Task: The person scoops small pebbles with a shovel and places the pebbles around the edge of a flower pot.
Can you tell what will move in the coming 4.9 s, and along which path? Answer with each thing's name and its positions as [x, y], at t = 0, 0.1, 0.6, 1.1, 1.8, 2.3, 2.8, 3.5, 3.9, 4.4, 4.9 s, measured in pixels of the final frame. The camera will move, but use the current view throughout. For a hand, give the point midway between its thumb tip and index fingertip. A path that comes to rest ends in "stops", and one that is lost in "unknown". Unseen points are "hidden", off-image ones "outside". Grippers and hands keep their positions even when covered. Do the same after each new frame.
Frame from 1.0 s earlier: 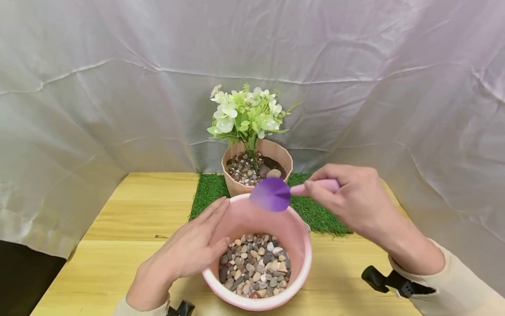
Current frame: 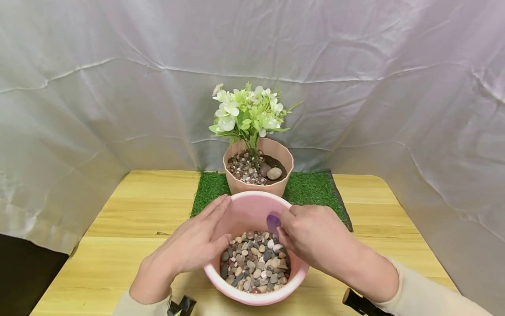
small purple shovel with pink handle: [275, 223] [274, 223] [272, 224] [276, 230] [265, 238] [263, 227] [262, 235] [259, 243] [260, 249] [258, 252] [257, 253]
right hand: [285, 226] [285, 228] [280, 229] [286, 229] [281, 231] [280, 226] [273, 233] [269, 235] [268, 234] [266, 238] [266, 239]

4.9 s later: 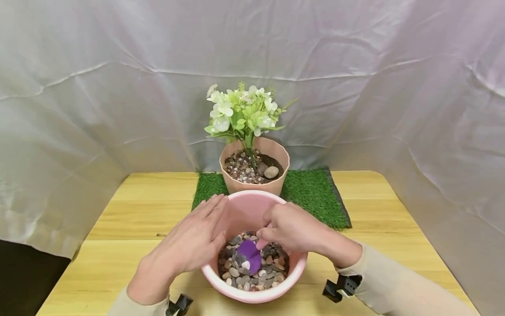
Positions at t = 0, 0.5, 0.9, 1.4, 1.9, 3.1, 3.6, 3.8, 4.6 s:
small purple shovel with pink handle: [253, 252] [250, 254] [250, 254] [249, 252] [252, 248] [287, 208] [295, 160] [296, 153] [292, 144]
right hand: [262, 237] [262, 235] [266, 234] [266, 233] [277, 226] [322, 191] [328, 151] [323, 145] [313, 136]

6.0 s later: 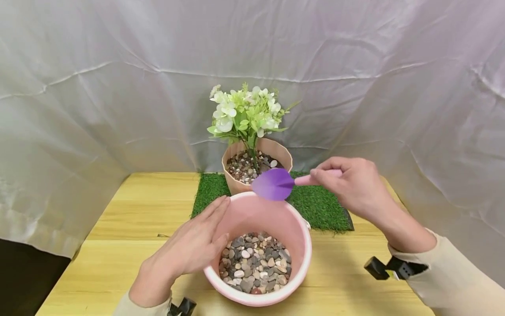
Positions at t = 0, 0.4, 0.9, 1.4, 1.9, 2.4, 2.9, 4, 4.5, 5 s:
small purple shovel with pink handle: [284, 183] [272, 219] [267, 224] [267, 227] [262, 229] [260, 230] [255, 230] [251, 246] [249, 251] [249, 252]
right hand: [312, 174] [290, 211] [281, 222] [281, 225] [275, 228] [269, 230] [265, 235] [261, 240] stops

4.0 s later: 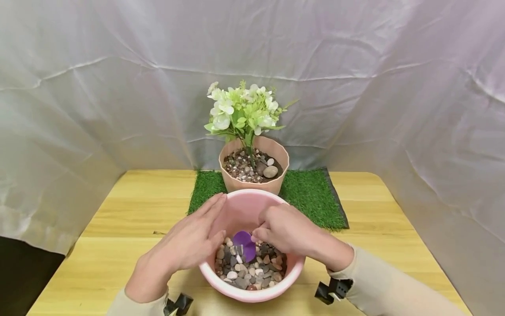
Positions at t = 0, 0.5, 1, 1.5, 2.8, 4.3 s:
small purple shovel with pink handle: [247, 243] [245, 248] [245, 249] [246, 250] [252, 248] [273, 237]
right hand: [257, 237] [256, 241] [258, 240] [258, 240] [277, 230] [307, 217]

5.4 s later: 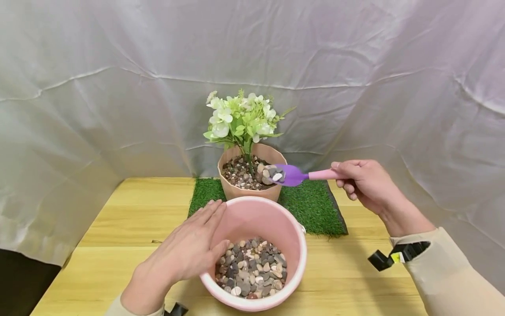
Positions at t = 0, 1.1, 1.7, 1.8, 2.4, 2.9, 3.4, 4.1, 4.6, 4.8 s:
small purple shovel with pink handle: [297, 176] [287, 150] [293, 150] [293, 149] [293, 149] [294, 150] [298, 157] [269, 224] [260, 232] [256, 235]
right hand: [329, 170] [306, 146] [311, 143] [311, 141] [310, 140] [314, 145] [323, 152] [284, 215] [273, 228] [268, 234]

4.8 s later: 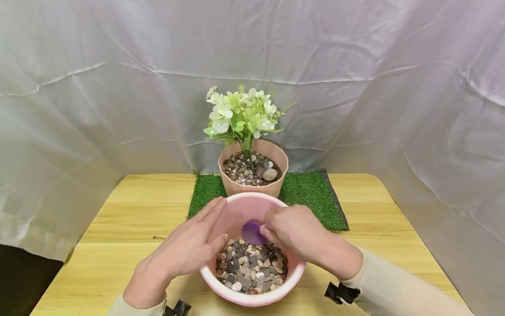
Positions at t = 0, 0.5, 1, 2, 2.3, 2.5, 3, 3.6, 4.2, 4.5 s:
small purple shovel with pink handle: [256, 232] [271, 241] [275, 241] [253, 253] [249, 256] [249, 259] [250, 260] [254, 252] [260, 251] [269, 245]
right hand: [269, 231] [283, 231] [283, 228] [264, 240] [265, 241] [266, 242] [268, 240] [278, 232] [290, 229] [301, 225]

